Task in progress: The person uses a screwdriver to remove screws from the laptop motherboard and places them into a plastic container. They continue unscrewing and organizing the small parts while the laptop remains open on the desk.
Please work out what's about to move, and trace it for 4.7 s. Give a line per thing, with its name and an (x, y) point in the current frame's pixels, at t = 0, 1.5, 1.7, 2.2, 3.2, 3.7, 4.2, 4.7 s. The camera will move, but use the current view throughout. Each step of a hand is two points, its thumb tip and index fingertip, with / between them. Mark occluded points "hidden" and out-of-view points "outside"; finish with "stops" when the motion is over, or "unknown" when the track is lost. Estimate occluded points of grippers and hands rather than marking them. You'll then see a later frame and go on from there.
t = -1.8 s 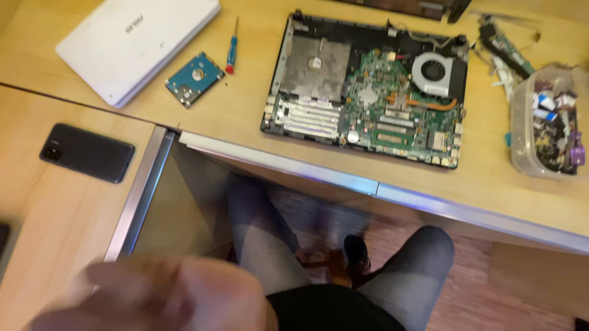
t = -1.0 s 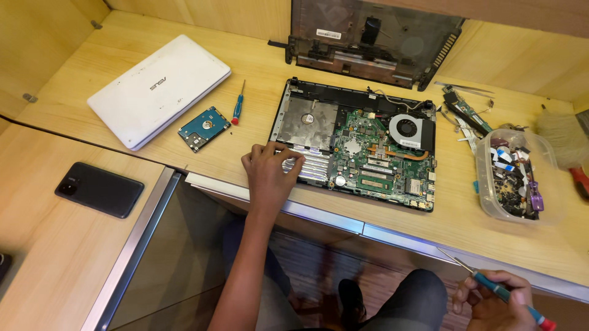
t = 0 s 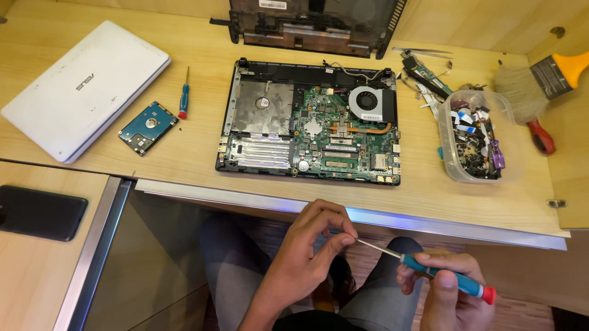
teal precision screwdriver with red cap: (425, 268) (415, 261) (415, 263) (416, 258) (400, 248) (399, 244) (389, 170) (326, 114)
left hand: (352, 239)/(352, 242) (347, 239)/(347, 244) (342, 238)/(343, 243) (345, 243)/(346, 247) (330, 228)/(341, 228) (329, 227)/(337, 227) (274, 163)/(264, 149) (286, 165)/(268, 147)
right hand: (447, 278)/(425, 266) (437, 268)/(424, 261) (441, 276)/(427, 266) (427, 267)/(425, 258) (407, 257)/(404, 247) (407, 252)/(404, 244) (397, 169)/(394, 167) (326, 111)/(330, 114)

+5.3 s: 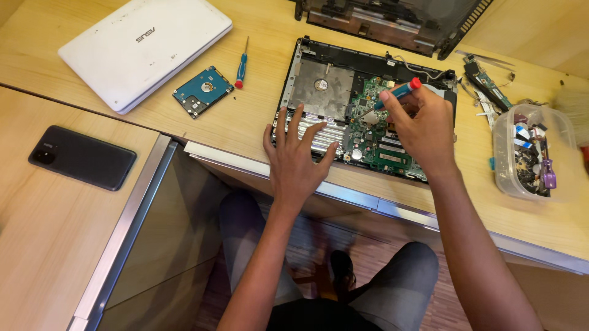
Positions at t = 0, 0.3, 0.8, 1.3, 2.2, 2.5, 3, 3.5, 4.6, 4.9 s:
teal precision screwdriver with red cap: (384, 101) (379, 100) (378, 100) (380, 115) (385, 125) (385, 125) (382, 127) stops
left hand: (338, 149)/(324, 131) (338, 149)/(324, 131) (337, 149)/(324, 131) (341, 134)/(340, 123) (344, 141)/(343, 139) (345, 142)/(343, 139) (340, 140)/(342, 138) stops
right hand: (387, 98)/(389, 100) (383, 96)/(387, 96) (382, 95)/(387, 97) (386, 115)/(382, 118) (394, 124)/(387, 126) (391, 125)/(388, 126) (388, 127)/(386, 128) stops

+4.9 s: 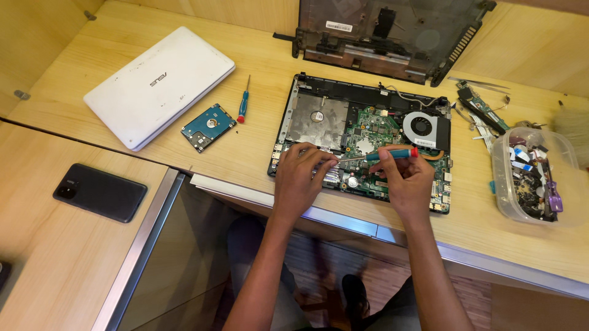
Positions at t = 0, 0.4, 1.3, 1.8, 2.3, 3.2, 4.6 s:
teal precision screwdriver with red cap: (376, 156) (375, 157) (375, 158) (373, 157) (381, 141) (368, 127) hidden
left hand: (335, 167)/(335, 165) (335, 165)/(334, 165) (334, 166)/(333, 168) (333, 167)/(335, 167) (335, 162)/(335, 150) (331, 149)/(338, 140) (376, 128)/(383, 117)
right hand: (384, 159)/(381, 157) (384, 159)/(380, 158) (383, 159)/(380, 159) (374, 163)/(378, 154) (387, 143)/(392, 139) (363, 137)/(367, 128) (357, 132)/(368, 133)

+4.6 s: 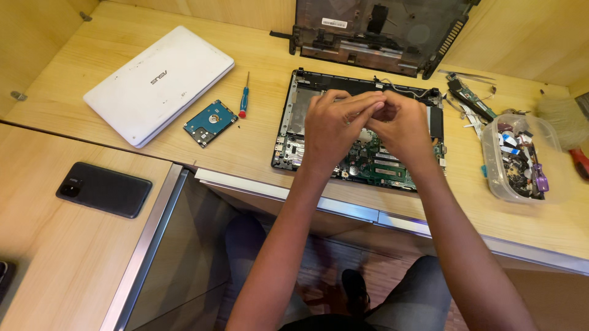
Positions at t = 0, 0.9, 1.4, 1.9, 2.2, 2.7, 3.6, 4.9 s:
teal precision screwdriver with red cap: hidden (356, 116) (357, 115) (360, 113) (359, 115) (358, 120) (378, 118) (363, 116)
left hand: (374, 113)/(380, 103) (361, 106)/(366, 96) (363, 110)/(368, 101) (362, 107)/(366, 99) (367, 108)/(371, 99) (366, 108)/(371, 98) (335, 164)/(333, 151) (382, 112)/(383, 100)
right hand: (355, 119)/(366, 120) (349, 122)/(343, 108) (346, 120)/(362, 120) (348, 131)/(360, 105) (351, 117)/(364, 117) (350, 124)/(344, 119) (375, 121)/(379, 111) (362, 119)/(368, 126)

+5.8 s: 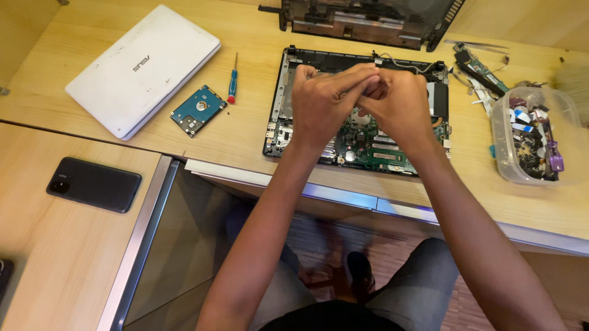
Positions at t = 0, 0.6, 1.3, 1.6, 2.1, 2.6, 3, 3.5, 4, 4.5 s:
teal precision screwdriver with red cap: hidden hidden hidden hidden (376, 105) (495, 146) (485, 154) (485, 155) (483, 155) (480, 155)
left hand: (368, 83)/(375, 80) (367, 95)/(374, 87) (380, 93)/(387, 89) (365, 90)/(372, 86) (385, 104)/(388, 93) (354, 153)/(348, 127) (351, 149)/(344, 129) (350, 147)/(343, 130) (350, 142)/(338, 134) (365, 153)/(345, 129)
right hand: (348, 102)/(361, 103) (357, 108)/(348, 97) (371, 94)/(379, 107) (350, 100)/(365, 99) (359, 107)/(362, 115) (521, 128)/(509, 134) (516, 141)/(495, 144) (510, 143)/(492, 146) (508, 141)/(493, 146) (499, 143)/(489, 146)

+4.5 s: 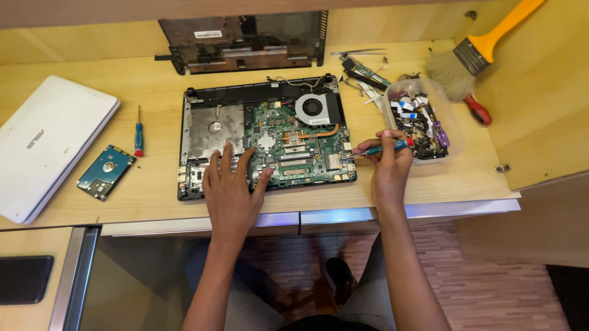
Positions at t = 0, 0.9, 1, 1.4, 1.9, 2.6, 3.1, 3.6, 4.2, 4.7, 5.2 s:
teal precision screwdriver with red cap: (377, 150) (379, 149) (379, 149) (379, 147) (377, 148) (378, 148) (379, 148) (296, 133) (256, 130) stops
left hand: (273, 175)/(251, 157) (266, 175)/(239, 156) (264, 173)/(240, 160) (268, 173)/(246, 168) (264, 168)/(245, 168) (254, 163)/(245, 166) (241, 159)/(247, 170) (234, 172)/(232, 162) (206, 184)/(209, 180) stops
right hand: (388, 136)/(383, 140) (388, 135)/(382, 139) (388, 135)/(384, 139) (388, 134)/(383, 138) (387, 133)/(382, 138) (387, 135)/(382, 139) (390, 134)/(383, 138) (292, 131)/(291, 130) (258, 113)/(258, 129) stops

